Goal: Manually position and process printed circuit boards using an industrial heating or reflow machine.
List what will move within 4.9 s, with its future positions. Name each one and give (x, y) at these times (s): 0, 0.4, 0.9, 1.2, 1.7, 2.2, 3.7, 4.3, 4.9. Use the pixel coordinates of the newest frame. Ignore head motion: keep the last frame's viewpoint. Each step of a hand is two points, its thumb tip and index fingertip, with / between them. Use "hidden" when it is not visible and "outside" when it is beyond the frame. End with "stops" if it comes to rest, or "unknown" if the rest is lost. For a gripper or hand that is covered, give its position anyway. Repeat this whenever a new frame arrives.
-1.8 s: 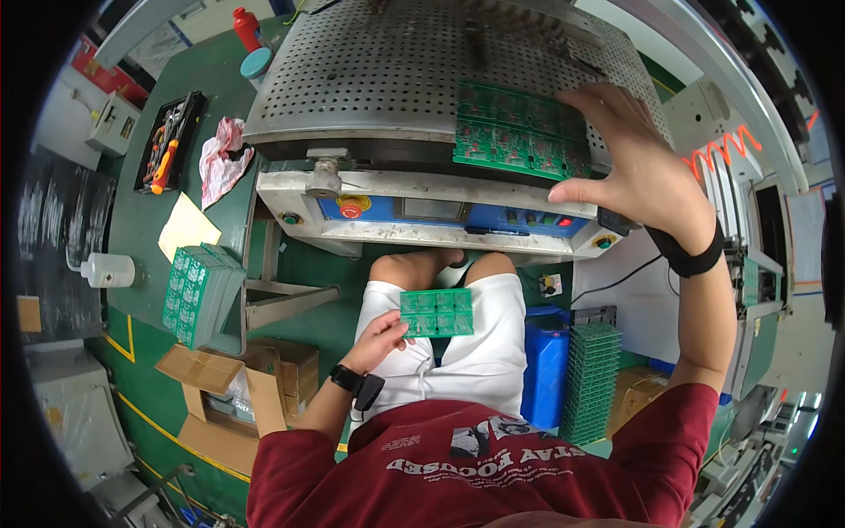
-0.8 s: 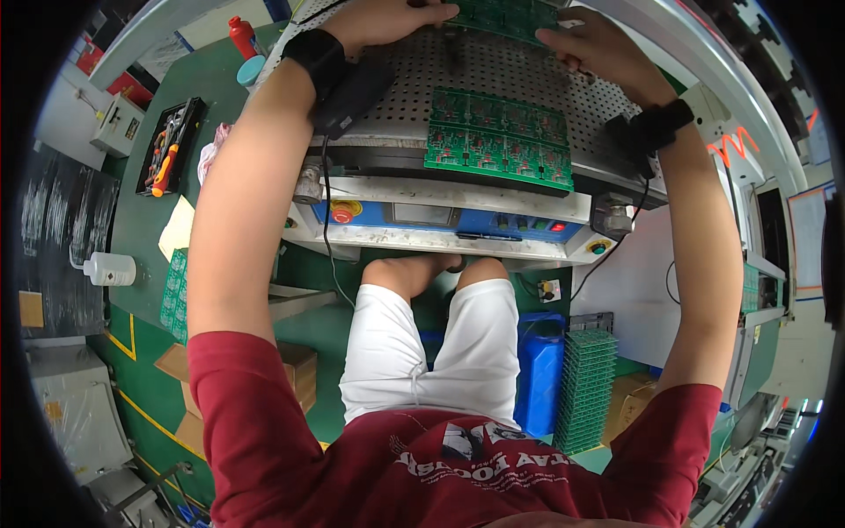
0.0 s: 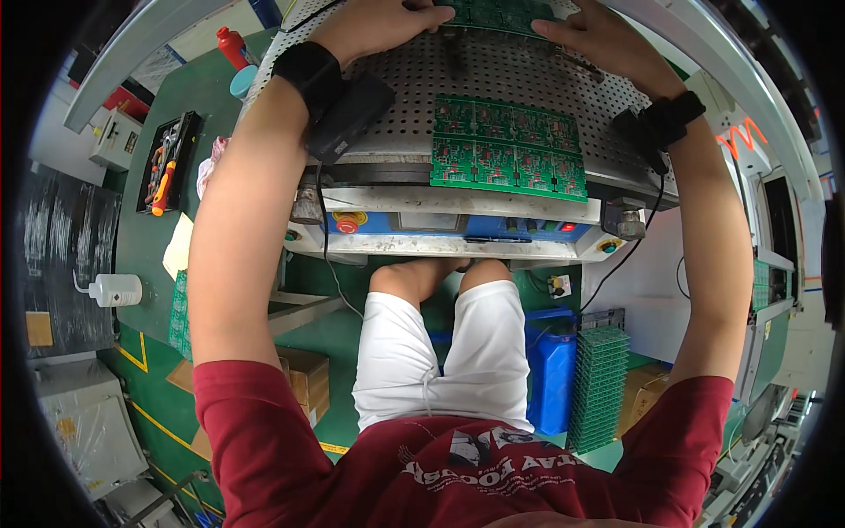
green circuit board panel: (508, 145) (508, 145) (508, 145) (508, 145) (505, 144) (500, 257) (617, 426) (589, 444) (588, 438)
green circuit board panel: (496, 13) (498, 24) (513, 15) (538, 43) (538, 43) hidden hidden hidden hidden
left hand: outside (460, 7)/(444, 0) (427, 8)/(408, 1) (403, 254)/(417, 237) (413, 176)/(439, 166) (431, 327)/(443, 305) (439, 310)/(444, 307) (436, 299)/(442, 295) (436, 298)/(440, 294)
right hand: (553, 34)/(537, 1) (552, 19)/outside (561, 41)/(571, 32) (676, 281)/(672, 261) (572, 253)/(606, 245) (540, 322)/(535, 306) (622, 440)/(615, 444) (595, 451)/(589, 453) (591, 440)/(585, 442)

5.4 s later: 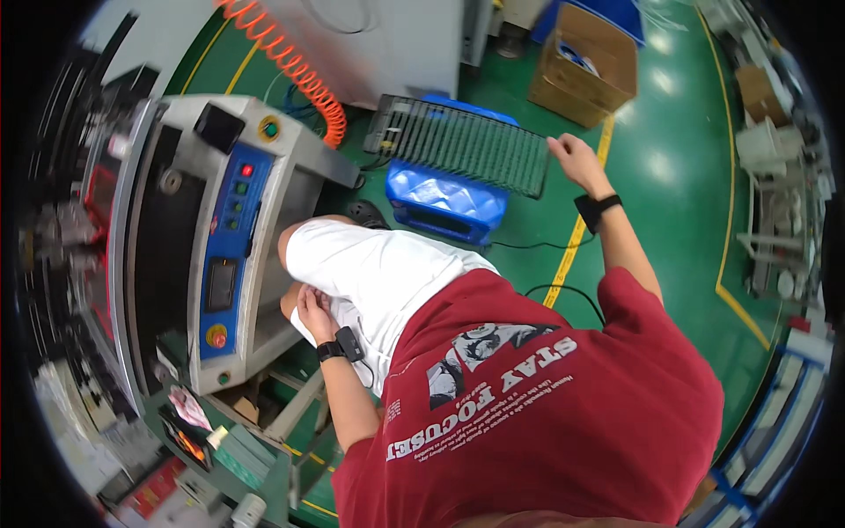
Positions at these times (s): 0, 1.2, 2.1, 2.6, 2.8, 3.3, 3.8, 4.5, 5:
left hand: (306, 289)/(307, 282) (317, 255)/(317, 248) (321, 248)/(321, 243) (315, 252)/(316, 244) (285, 269)/(289, 260) (94, 321)/(117, 319) (110, 337)/(121, 315) (144, 407)/(130, 371) (246, 461)/(253, 460)
right hand: (548, 142)/(557, 153) (224, 137)/(222, 104) (236, 151)/(233, 111) (256, 162)/(254, 113) (300, 195)/(289, 156) (290, 210)/(275, 193) (297, 236)/(282, 219) (298, 280)/(280, 269) (321, 257)/(309, 252)

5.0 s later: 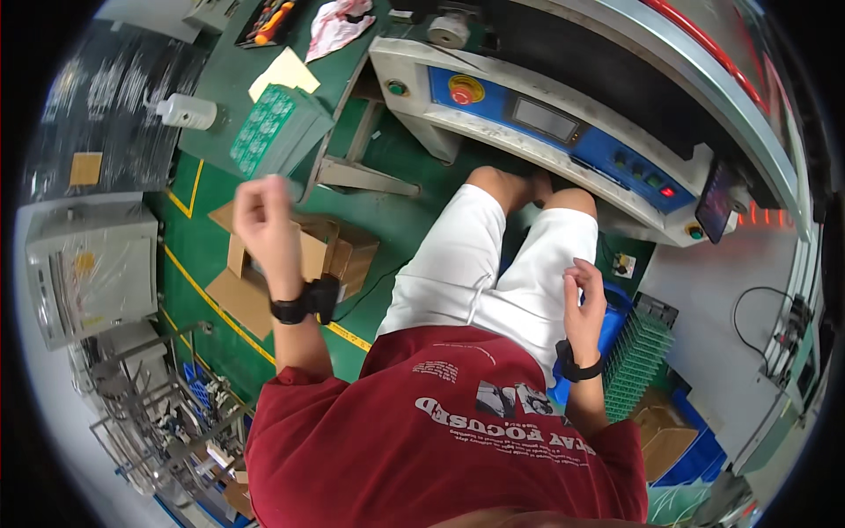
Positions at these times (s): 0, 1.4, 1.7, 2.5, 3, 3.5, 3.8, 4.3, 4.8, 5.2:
green circuit board panel: hidden hidden hidden hidden hidden outside outside (662, 52) (657, 58) (657, 58)
green circuit board panel: (261, 128) (178, 190) (407, 204) (531, 224) (545, 229) (545, 222) (546, 222) (541, 224) outside outside
left hand: (283, 173)/(286, 182) (194, 199)/(202, 192) (363, 220)/(367, 199) (501, 230)/(506, 227) (508, 231)/(511, 230) (510, 229)/(512, 230) (508, 229)/(511, 230) (496, 224)/(497, 223) outside outside
right hand: (571, 278)/(577, 262) (563, 269)/(570, 252) (543, 261)/(550, 238) (709, 248)/(710, 216) (739, 82)/(751, 48) unknown

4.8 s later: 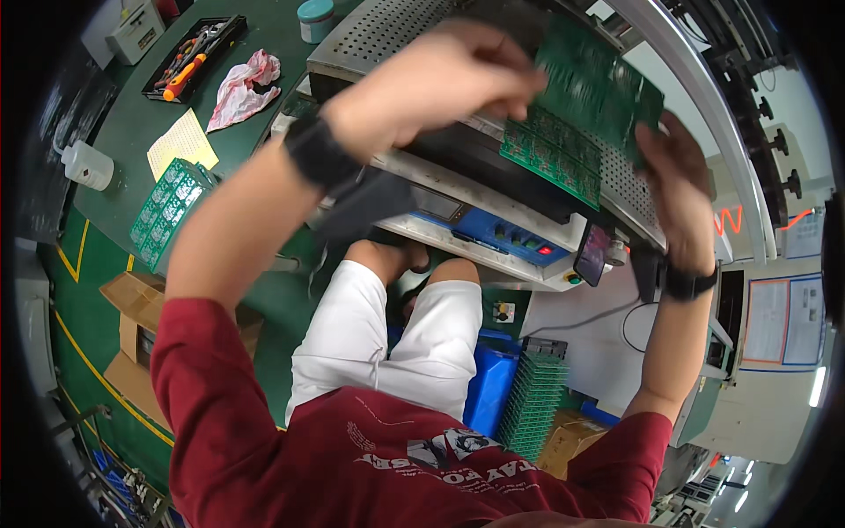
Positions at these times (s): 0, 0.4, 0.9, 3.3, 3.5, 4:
green circuit board panel: (552, 154) (552, 154) (552, 154) (506, 130) (509, 132) (473, 156)
green circuit board panel: (597, 87) (577, 44) (572, 53) (576, 60) (576, 60) hidden
left hand: (547, 80)/(528, 81) (548, 36)/(522, 29) (542, 40)/(523, 36) (415, 114)/(439, 113) (419, 119)/(441, 116) (391, 148)/(404, 135)
right hand: (642, 132)/(637, 114) (604, 76)/(617, 76) (601, 85)/(618, 74) (536, 282)/(569, 283) (550, 293)/(572, 285) (589, 262)/(605, 253)

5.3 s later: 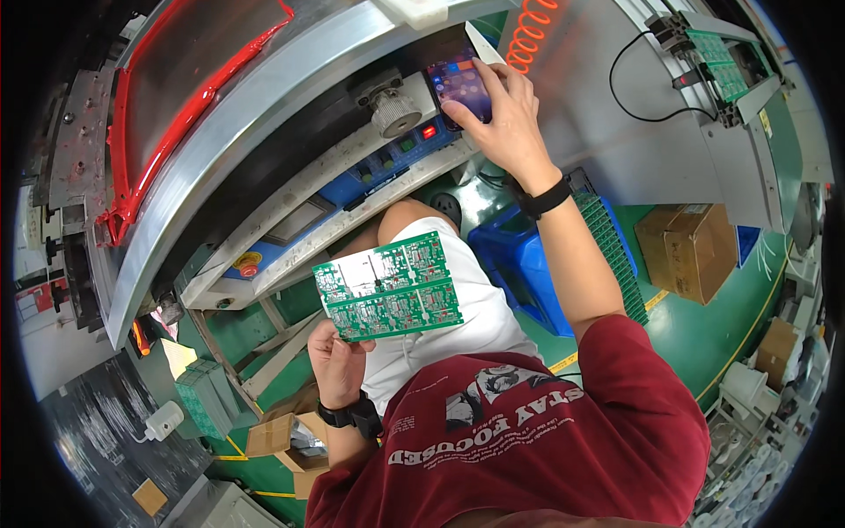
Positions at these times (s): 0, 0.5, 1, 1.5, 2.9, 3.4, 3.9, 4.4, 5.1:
green circuit board panel: (388, 286) (387, 284) (403, 284) (466, 277) (624, 325) (624, 325) hidden hidden hidden
left hand: (336, 346)/(351, 323) (338, 348)/(346, 329) (364, 372)/(365, 338) (427, 348)/(431, 325) (484, 269)/(476, 267) (484, 267)/(479, 264) (486, 276)/(482, 272) (480, 271)/(476, 268) (479, 262)/(476, 260)
right hand: (452, 108)/(484, 60) (509, 200)/(507, 177) (418, 337)/(407, 330) (492, 328)/(476, 327) (629, 327)/(624, 331) (626, 326)/(622, 333) (633, 302)/(630, 308) (557, 219)/(569, 226) (558, 204)/(563, 215)

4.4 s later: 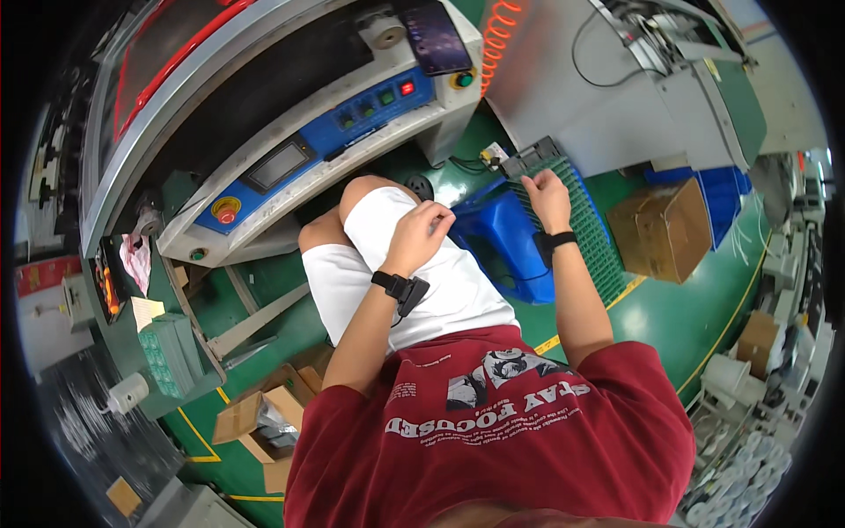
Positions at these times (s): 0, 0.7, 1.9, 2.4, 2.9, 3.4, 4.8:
left hand: (451, 219)/(448, 217) (451, 210)/(447, 209) (448, 212)/(444, 210) (449, 213)/(445, 210) (448, 212)/(445, 211) (272, 259)/(272, 255) (158, 372)/(137, 363)
right hand: (526, 178)/(538, 186) (527, 167)/(532, 179) (660, 46)/(654, 48) (665, 48)/(658, 52) (666, 71)/(635, 57) (403, 229)/(394, 207) (420, 80)/(439, 45)

